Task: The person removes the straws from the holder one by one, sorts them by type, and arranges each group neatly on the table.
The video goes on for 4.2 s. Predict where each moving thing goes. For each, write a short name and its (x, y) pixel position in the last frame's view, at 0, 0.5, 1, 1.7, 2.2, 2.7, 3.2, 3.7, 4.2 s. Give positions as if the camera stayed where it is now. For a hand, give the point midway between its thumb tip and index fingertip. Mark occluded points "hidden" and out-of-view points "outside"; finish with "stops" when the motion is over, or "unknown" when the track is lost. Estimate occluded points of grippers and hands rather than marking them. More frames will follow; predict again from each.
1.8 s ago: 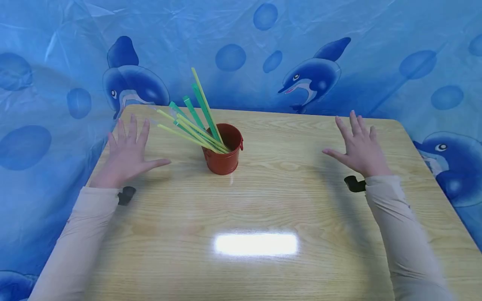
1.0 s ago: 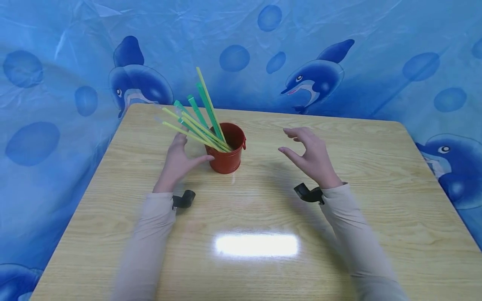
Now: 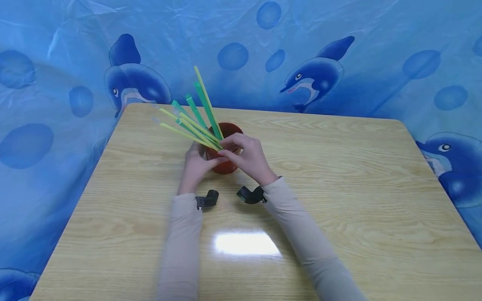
yellow wrapped straw: hidden (210, 137) (212, 130) (249, 117) (284, 105) (271, 111) (260, 134) (257, 150) (256, 157)
right hand: (223, 149) (217, 149) (223, 142) (249, 127) (271, 117) (272, 121) (263, 136) (260, 149) (259, 153)

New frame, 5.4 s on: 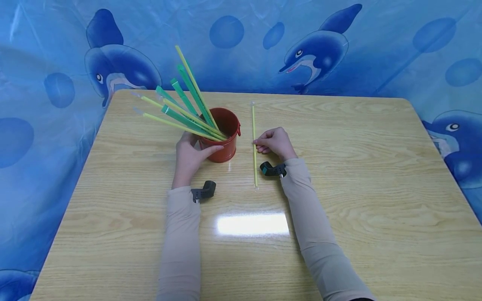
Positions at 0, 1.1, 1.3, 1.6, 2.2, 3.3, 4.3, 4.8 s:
yellow wrapped straw: (199, 121) (199, 121) (199, 121) (199, 121) (199, 121) (197, 124) (204, 114) (215, 108)
right hand: (259, 142) (255, 134) (253, 130) (247, 128) (225, 126) (207, 127) (214, 120) (221, 115)

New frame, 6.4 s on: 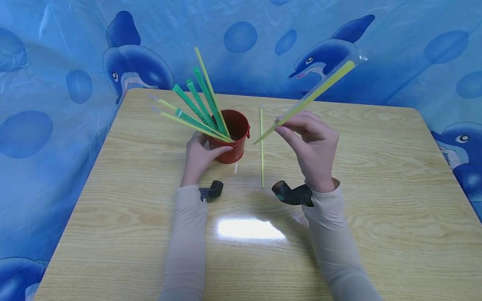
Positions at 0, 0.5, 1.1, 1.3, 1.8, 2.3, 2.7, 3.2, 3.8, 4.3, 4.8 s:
yellow wrapped straw: (295, 110) (294, 111) (276, 129) (275, 133) (272, 144) (268, 147) stops
right hand: (283, 125) (286, 129) (279, 137) (279, 137) (277, 143) (273, 144) (271, 145) (271, 146) (271, 146) (273, 143) (276, 142)

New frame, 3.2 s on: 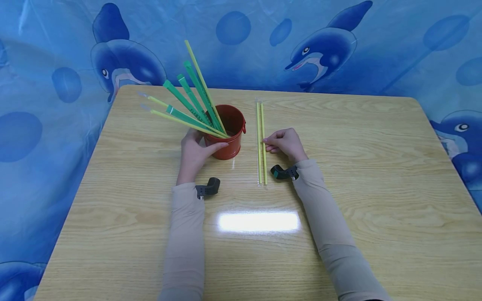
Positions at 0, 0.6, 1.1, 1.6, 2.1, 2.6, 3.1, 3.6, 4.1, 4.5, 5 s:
right hand: (268, 141) (268, 141) (270, 138) (273, 136) (271, 139) (271, 138) (270, 135) (261, 130) (233, 129) (210, 126) (204, 131)

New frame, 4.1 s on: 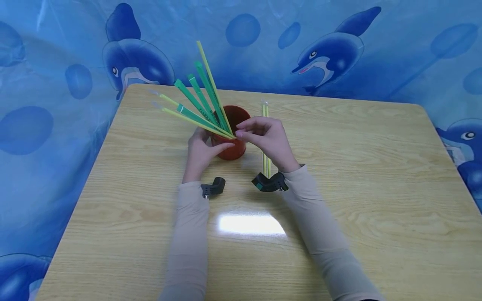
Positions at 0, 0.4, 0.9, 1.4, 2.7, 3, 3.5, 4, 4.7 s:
yellow wrapped straw: (200, 125) (200, 125) (200, 125) (201, 126) (247, 102) (263, 100) (293, 92) (291, 96) (286, 128)
right hand: (241, 130) (218, 126) (212, 131) (213, 131) (249, 111) (262, 108) (284, 104) (291, 102) (290, 123)

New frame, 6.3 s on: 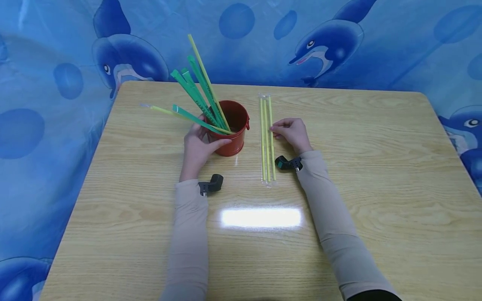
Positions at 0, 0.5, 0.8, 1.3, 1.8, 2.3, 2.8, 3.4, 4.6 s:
right hand: (275, 127) (275, 127) (275, 127) (275, 127) (277, 126) (278, 122) (271, 115) (252, 117) (218, 113)

